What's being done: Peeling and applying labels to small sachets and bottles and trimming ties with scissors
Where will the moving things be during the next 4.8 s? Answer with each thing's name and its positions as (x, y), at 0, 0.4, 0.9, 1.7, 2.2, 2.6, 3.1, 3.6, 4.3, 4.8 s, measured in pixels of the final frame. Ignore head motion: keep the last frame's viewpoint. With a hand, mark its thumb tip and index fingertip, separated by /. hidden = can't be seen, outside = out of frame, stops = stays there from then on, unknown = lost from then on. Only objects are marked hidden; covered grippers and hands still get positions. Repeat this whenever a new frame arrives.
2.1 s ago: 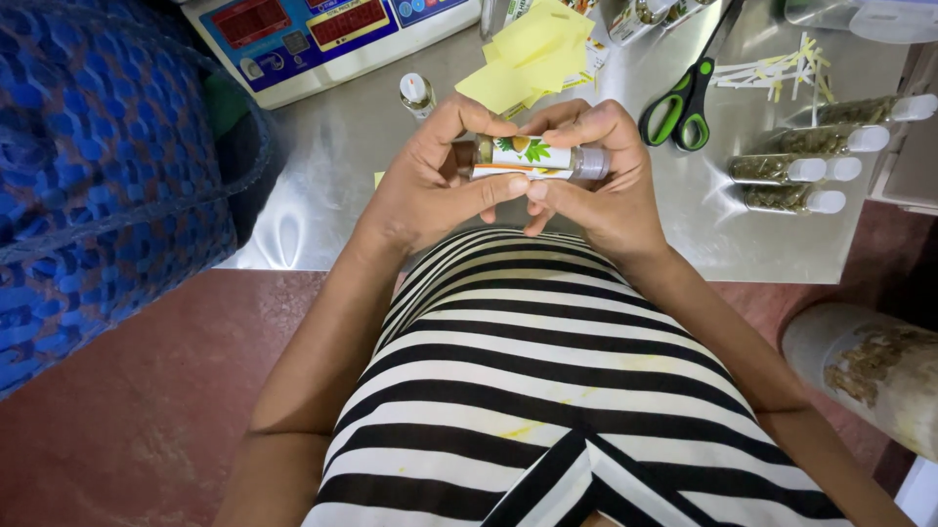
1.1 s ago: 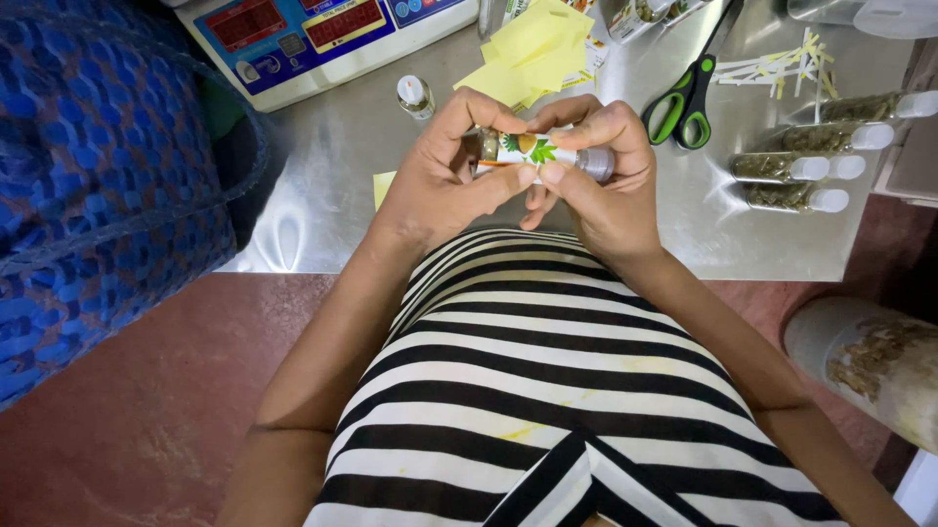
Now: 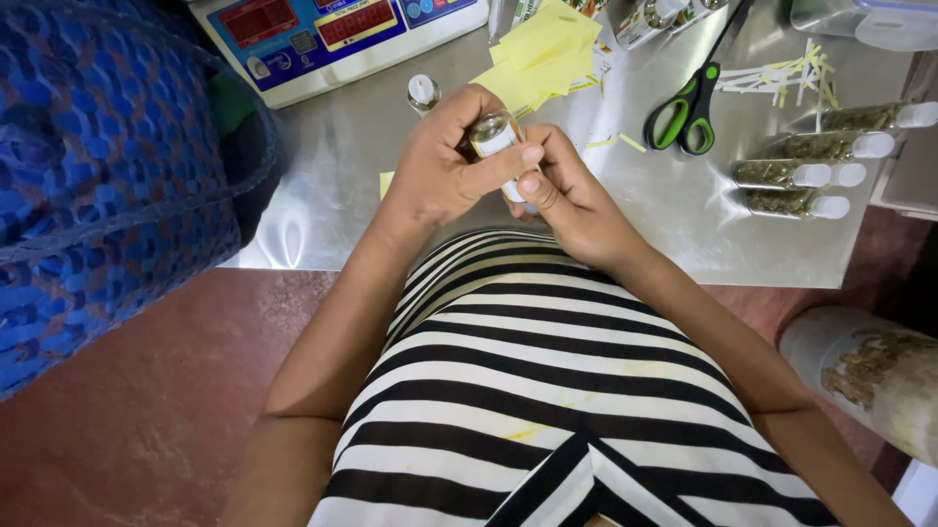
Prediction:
small labelled glass bottle with white cap: (504, 157) (505, 159) (509, 170) (508, 167) (511, 168) (520, 173) (516, 176) (505, 186) (530, 188) (570, 169)
left hand: (537, 148)/(501, 144) (537, 149)/(491, 146) (538, 140)/(486, 146) (494, 99)/(514, 141) (513, 154)/(527, 138) (490, 136)/(533, 130) (498, 138)/(528, 131) (492, 120)/(511, 145) (534, 158)/(518, 155) (539, 150)/(565, 174)
right hand: (524, 178)/(512, 166) (524, 178)/(511, 169) (527, 186)/(506, 161) (521, 186)/(508, 163) (525, 187)/(506, 136) (538, 188)/(511, 164) (539, 177)/(505, 157) (520, 172)/(494, 166) (567, 145)/(505, 159) (581, 188)/(571, 140)

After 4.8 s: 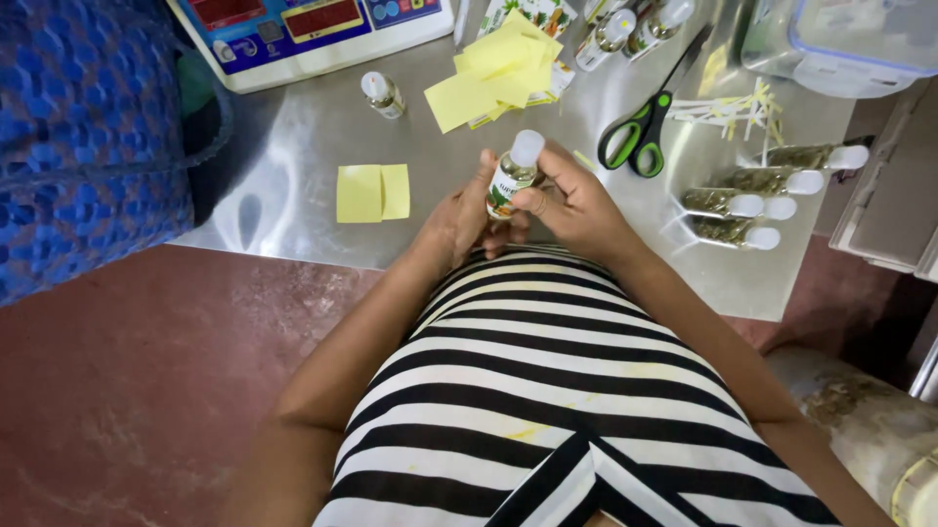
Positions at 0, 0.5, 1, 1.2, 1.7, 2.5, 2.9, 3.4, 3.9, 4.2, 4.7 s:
small labelled glass bottle with white cap: (513, 176) (525, 164) (568, 156) (577, 156) (569, 177) (558, 119) (570, 111) (646, 85) (636, 75) (629, 69) (629, 69)
left hand: (484, 155)/(516, 183) (533, 156)/(524, 124) (556, 148)/(562, 118) (569, 153)/(573, 125) (585, 135)/(553, 135) (584, 61)/(523, 63) (607, 71)/(548, 62) (655, 71)/(669, 57) (633, 66)/(648, 46) (549, 93)/(536, 88) (468, 222)/(458, 219)
right hand: (517, 193)/(512, 147) (536, 185)/(538, 142) (559, 182)/(567, 126) (577, 179)/(587, 123) (604, 173)/(568, 155) (604, 201)/(597, 171) (615, 204)/(604, 189) (621, 212)/(608, 198) (640, 241)/(632, 223) (618, 241)/(611, 228) (573, 201)/(575, 191)

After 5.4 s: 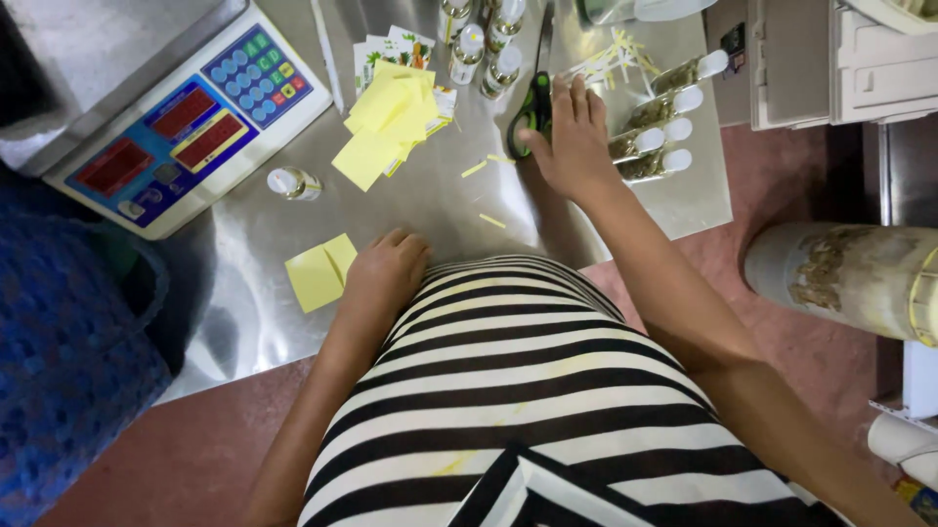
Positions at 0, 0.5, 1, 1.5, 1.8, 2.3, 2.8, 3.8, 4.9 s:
green and black scissors: (538, 88) (538, 88) (538, 88) (538, 88) (538, 88) (538, 88) (538, 88) (541, 92) (458, 199)
thin white sticker strip: hidden hidden hidden hidden hidden hidden (552, 160) (577, 165) (534, 182)
left hand: (427, 250)/(420, 256) (422, 250)/(411, 262) (436, 233)/(430, 237) (432, 231)/(430, 232) (423, 233)/(417, 239) (421, 239)/(409, 248) (506, 209)/(501, 191) (530, 164)/(527, 146) (457, 250)/(436, 228)
right hand: (525, 129)/(558, 79) (520, 156)/(556, 109) (531, 112)/(558, 73) (571, 79)/(570, 74) (577, 83)/(577, 64) (565, 88)/(582, 72) (555, 165)/(554, 165) (584, 184)/(574, 176) (544, 190)/(539, 183)

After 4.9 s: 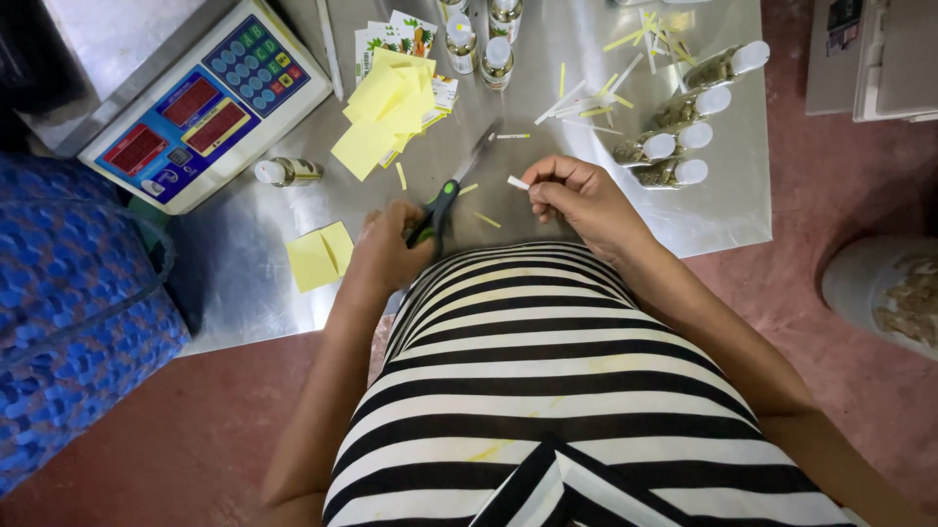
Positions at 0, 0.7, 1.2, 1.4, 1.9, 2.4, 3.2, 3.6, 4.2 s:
green and black scissors: (447, 193) (485, 159) (481, 164) (466, 167) (448, 186) (436, 199) (438, 189) (453, 184) (440, 197)
thin white sticker strip: (519, 183) (494, 214) (486, 221) (489, 208) (527, 154) (529, 79) (516, 132) (519, 151) (533, 73)
left hand: (439, 246)/(422, 221) (485, 219)/(466, 199) (482, 217)/(460, 204) (475, 221)/(451, 208) (442, 245)/(423, 209) (408, 241)/(399, 211) (422, 244)/(411, 207) (446, 238)/(434, 207) (414, 243)/(405, 210)
right hand: (529, 192)/(524, 184) (503, 214)/(503, 211) (493, 222)/(492, 218) (501, 209)/(498, 206) (532, 161)/(530, 157) (538, 91)/(539, 100) (524, 139)/(524, 138) (514, 145)/(515, 147) (536, 63)/(544, 68)

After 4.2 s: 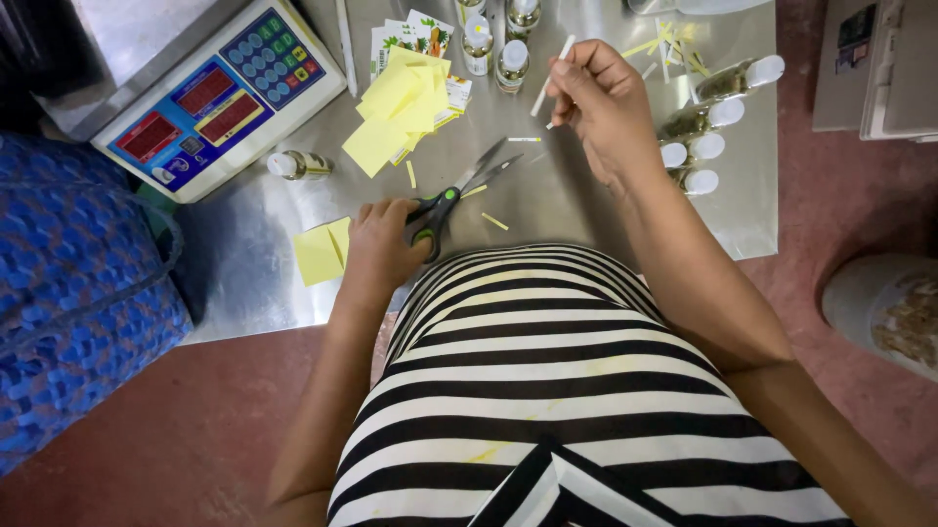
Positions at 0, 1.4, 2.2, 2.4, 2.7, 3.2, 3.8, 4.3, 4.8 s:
green and black scissors: (450, 196) (422, 193) (450, 214) (453, 210) (455, 212) (451, 213) (443, 208) stops
thin white sticker strip: (553, 76) (540, 141) (530, 181) (528, 185) (524, 186) (521, 187) (514, 194) (502, 198) (479, 201)
left hand: (423, 241)/(415, 208) (415, 248)/(390, 211) (418, 254)/(419, 223) (417, 254)/(421, 226) (420, 252)/(423, 228) (410, 250)/(412, 230) (401, 231)/(404, 222) (405, 237)/(404, 212) (433, 232)/(424, 217)
right hand: (556, 66)/(563, 71) (540, 129)/(559, 119) (529, 193)/(515, 154) (527, 198)/(512, 159) (523, 198)/(508, 160) (523, 196)/(507, 157) (506, 200)/(508, 187) (496, 216)/(496, 200) (471, 217)/(470, 205)

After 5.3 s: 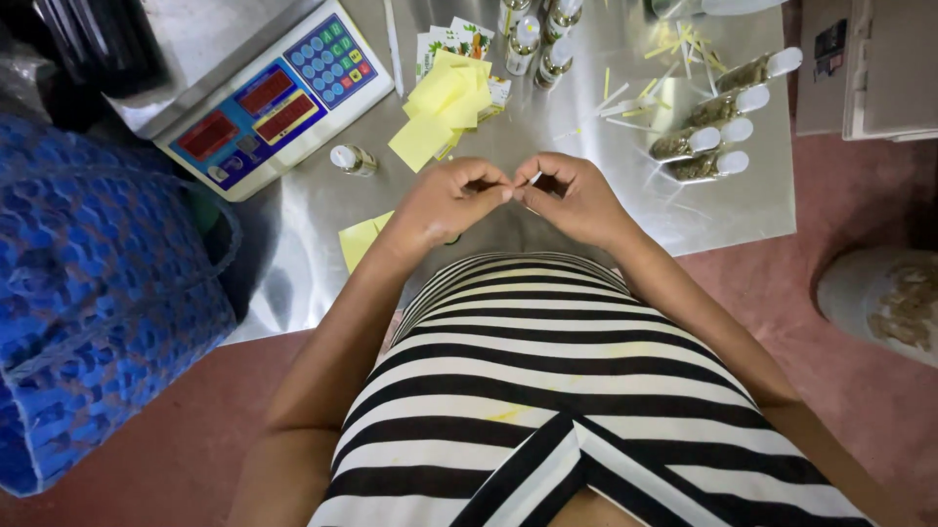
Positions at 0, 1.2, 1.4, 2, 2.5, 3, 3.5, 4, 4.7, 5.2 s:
thin white sticker strip: (525, 183) (517, 95) (514, 96) (501, 129) (504, 134) (501, 134) (499, 134) (498, 137) (494, 136) (491, 134)
left hand: (507, 195)/(509, 185) (515, 104)/(507, 98) (510, 103)/(499, 107) (494, 126)/(494, 137) (492, 139)/(490, 148) (489, 137)/(484, 147) (491, 139)/(485, 146) (488, 140)/(484, 149) (482, 133)/(479, 145) (478, 133)/(478, 144)
right hand: (517, 195)/(512, 189) (511, 104)/(512, 111) (513, 103)/(514, 113) (502, 129)/(509, 141) (501, 139)/(508, 149) (496, 137)/(508, 148) (496, 138)/(509, 150) (496, 139)/(509, 153) (492, 139)/(502, 148) (490, 138)/(498, 146)

